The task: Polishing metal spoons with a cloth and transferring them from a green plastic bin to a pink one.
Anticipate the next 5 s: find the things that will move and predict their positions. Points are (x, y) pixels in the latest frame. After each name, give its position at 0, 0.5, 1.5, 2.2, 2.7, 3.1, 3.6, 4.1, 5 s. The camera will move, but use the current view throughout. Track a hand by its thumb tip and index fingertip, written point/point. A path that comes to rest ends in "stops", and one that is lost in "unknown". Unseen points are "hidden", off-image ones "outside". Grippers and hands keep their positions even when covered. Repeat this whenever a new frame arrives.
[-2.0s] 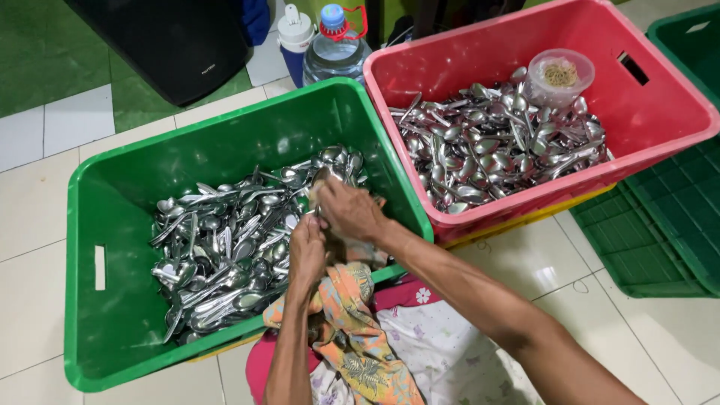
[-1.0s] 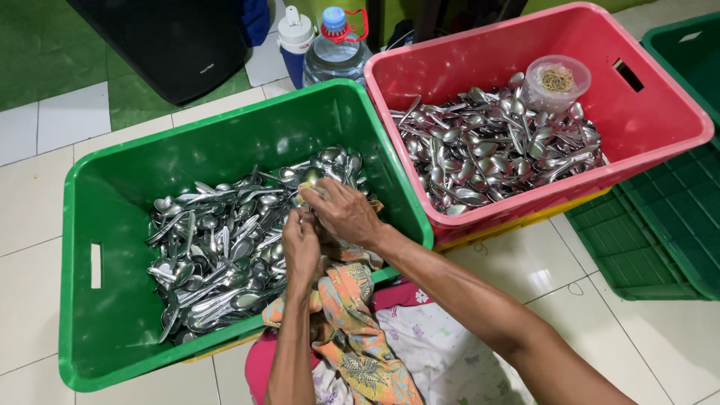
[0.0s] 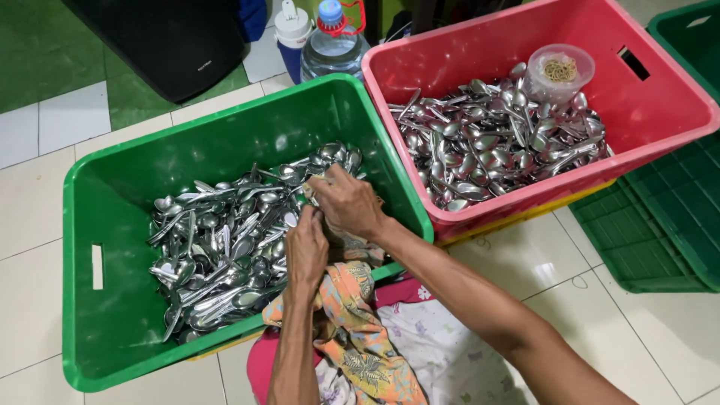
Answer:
orange patterned cloth: (351, 306) (350, 294) (350, 291) (349, 293) (350, 293) (349, 308) (346, 282) (346, 309) (346, 289)
metal spoon: hidden hidden hidden (340, 175) (343, 176) (327, 190) (309, 207) (312, 193) (319, 167)
left hand: (319, 218)/(325, 214) (324, 218)/(333, 224) (320, 216)/(326, 222) (330, 220)/(314, 193) (334, 217)/(333, 233) (304, 223)/(280, 179) (288, 233)/(298, 234) (311, 227)/(318, 227) (305, 202)/(316, 213)
right hand: (321, 194)/(311, 183) (340, 173)/(336, 169) (346, 169)/(341, 163) (329, 170)/(334, 183) (333, 169)/(338, 181) (327, 216)/(325, 216) (348, 165)/(353, 158) (315, 207)/(298, 193) (330, 182)/(327, 185)

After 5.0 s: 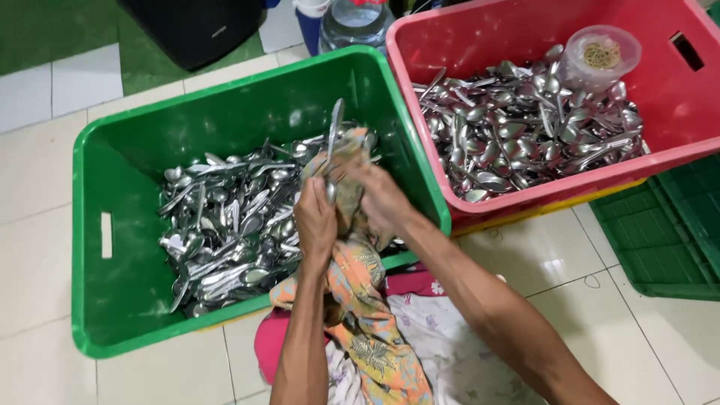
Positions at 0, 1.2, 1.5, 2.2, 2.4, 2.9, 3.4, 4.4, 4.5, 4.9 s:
orange patterned cloth: (357, 276) (356, 273) (354, 279) (357, 289) (354, 271) (357, 287) (354, 273) (354, 258) (353, 259) (361, 241)
metal spoon: (333, 146) (306, 164) (266, 181) (320, 177) (324, 173) (326, 175) (322, 156) (277, 171) (258, 162) (228, 111)
left hand: (317, 184)/(328, 195) (291, 171)/(284, 153) (277, 175)/(287, 158) (324, 195)/(341, 197) (316, 195)/(333, 189) (328, 187)/(339, 191) (320, 183)/(322, 170) (301, 172)/(297, 196) (293, 168)/(288, 193) (294, 129)/(288, 153)
right hand: (344, 163)/(340, 166) (355, 152)/(356, 153) (333, 165)/(333, 166) (327, 175)/(337, 154) (351, 141)/(355, 127) (336, 159)/(327, 144) (361, 151)/(359, 157) (378, 137)/(377, 143) (378, 131)/(378, 137) (406, 129)/(387, 129)

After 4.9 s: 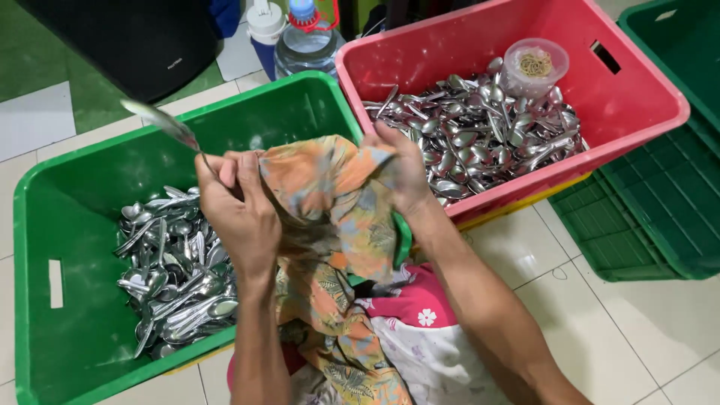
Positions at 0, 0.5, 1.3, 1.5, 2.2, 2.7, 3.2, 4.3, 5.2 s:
orange patterned cloth: (332, 253) (328, 268) (330, 277) (332, 268) (321, 290) (322, 301) (326, 302) (319, 276) (305, 264)
metal spoon: (186, 137) (204, 146) (296, 158) (317, 135) (265, 196) (245, 229) (272, 189) hidden hidden
left hand: (253, 150)/(249, 173) (228, 165)/(259, 178) (295, 218)/(274, 168) (332, 226)/(329, 231) (259, 199)/(279, 220) (187, 213)/(195, 196) (281, 200)/(273, 178) (286, 189)/(289, 198) (224, 174)/(241, 178)
right hand: (369, 142)/(351, 144) (328, 181)/(313, 184) (301, 176)/(303, 186) (325, 154)/(318, 161) (285, 215)/(287, 217) (282, 245)/(289, 248) (292, 187)/(287, 197) (304, 190)/(310, 173) (316, 183)/(306, 174)

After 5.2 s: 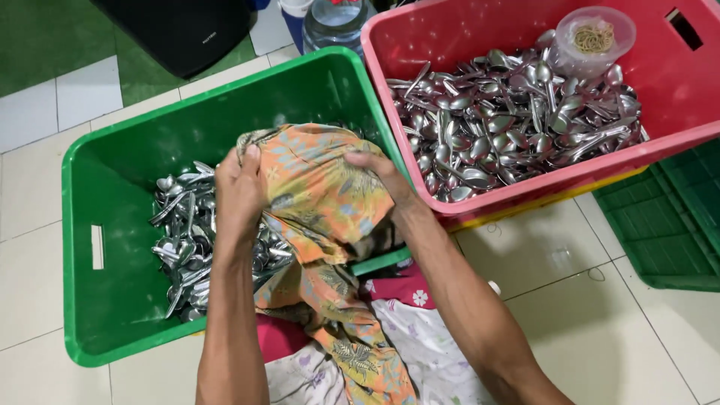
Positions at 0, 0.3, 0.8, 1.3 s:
left hand: (246, 146)/(262, 151) (275, 127)/(279, 120) (313, 165)/(310, 157) (251, 171)/(255, 164)
right hand: (338, 159)/(329, 149) (323, 184)/(317, 149) (365, 137)/(349, 132) (358, 133)/(359, 134)

